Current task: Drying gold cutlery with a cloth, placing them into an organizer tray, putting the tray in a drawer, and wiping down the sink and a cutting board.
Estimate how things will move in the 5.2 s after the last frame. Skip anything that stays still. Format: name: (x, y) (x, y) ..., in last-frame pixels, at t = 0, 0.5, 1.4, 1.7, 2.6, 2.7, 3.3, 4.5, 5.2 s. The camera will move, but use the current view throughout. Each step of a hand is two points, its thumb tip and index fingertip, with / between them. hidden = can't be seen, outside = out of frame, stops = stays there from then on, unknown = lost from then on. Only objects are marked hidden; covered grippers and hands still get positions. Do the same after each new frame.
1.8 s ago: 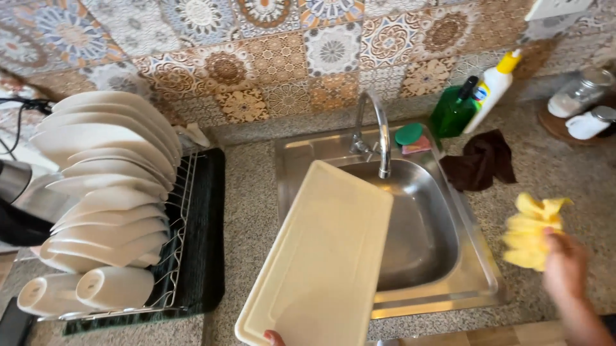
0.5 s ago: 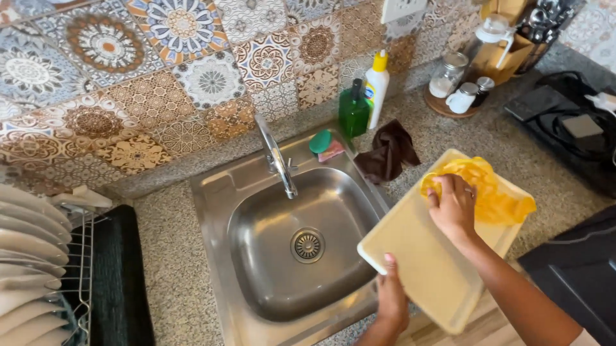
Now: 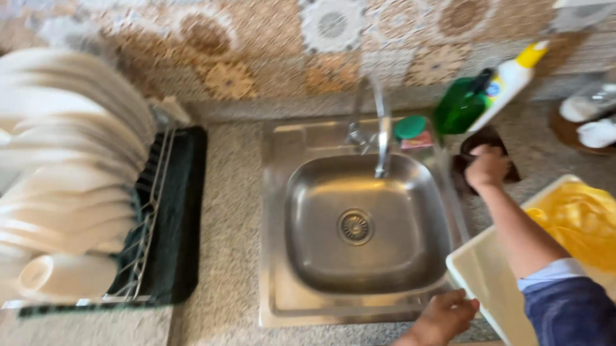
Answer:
cream plastic cutting board: (539, 269) (503, 253) stops
dark brown cloth: (484, 159) (285, 283) (231, 229) (254, 143) (337, 143) (342, 148) (317, 221) (372, 205) (355, 199)
left hand: (477, 300)/(475, 303) (221, 334)/(222, 327) (216, 293)/(215, 278) (242, 297)/(234, 284) (236, 289)/(237, 283) (235, 288)/(237, 282) (327, 212)/(314, 208) (356, 180)/(358, 189) (321, 177)/(324, 175)
right hand: (470, 159)/(474, 152) (299, 308)/(286, 293) (217, 259)/(205, 235) (235, 160)/(234, 139) (336, 160)/(334, 141) (343, 160)/(344, 142) (354, 173)/(353, 175) (370, 171)/(374, 182) (363, 201)/(366, 193)

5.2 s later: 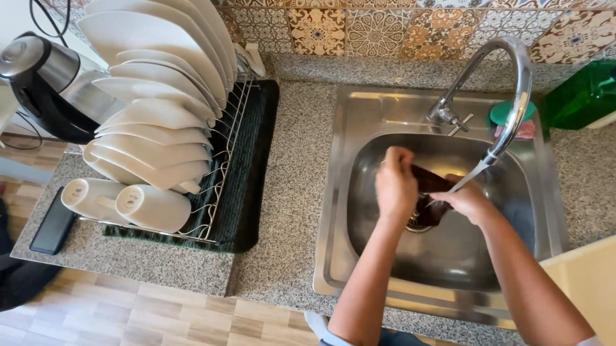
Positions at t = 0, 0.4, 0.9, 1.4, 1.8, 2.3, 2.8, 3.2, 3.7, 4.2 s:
dark brown cloth: (430, 192) (439, 180) (437, 189) (426, 208) (423, 205) (415, 200) (400, 204) (400, 201) (414, 240) hidden
left hand: (404, 163)/(408, 160) (442, 202)/(432, 170) (416, 169)/(440, 179) (443, 215)/(437, 209) (423, 208)/(416, 194) (409, 200)/(403, 191) (423, 203)/(411, 211) (420, 198)/(414, 197) (429, 247)/(419, 224) (401, 209)/(404, 210)
right hand: (433, 195)/(438, 187) (448, 191)/(442, 167) (438, 183)/(447, 166) (448, 209)/(416, 190) (422, 200)/(426, 201) (418, 212)/(417, 212) (410, 224)/(411, 205) (430, 218)/(413, 204) (414, 220)/(415, 222) (401, 229)/(402, 224)

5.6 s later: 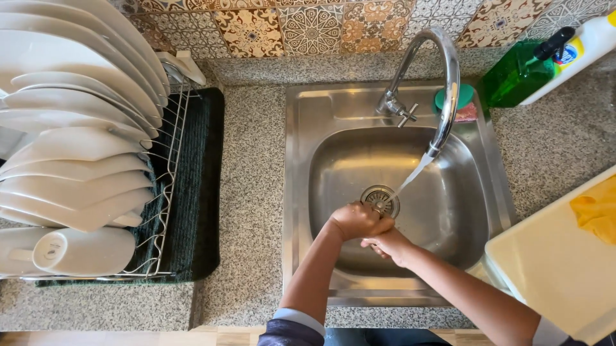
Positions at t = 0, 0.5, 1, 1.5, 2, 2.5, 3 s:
dark brown cloth: hidden (386, 243) (369, 238) (368, 237) (347, 242) (261, 255) (235, 273)
left hand: (381, 214)/(380, 218) (379, 227)/(379, 227) (373, 245)/(354, 240) (360, 246)/(359, 241) (326, 246)/(331, 222) (248, 290)/(251, 275) (202, 271)/(202, 256)
right hand: (364, 239)/(367, 242) (377, 250)/(384, 252) (402, 134)/(418, 105) (401, 117)/(416, 123) (352, 212)/(355, 224) (277, 259)/(289, 260) (235, 314)/(223, 279)

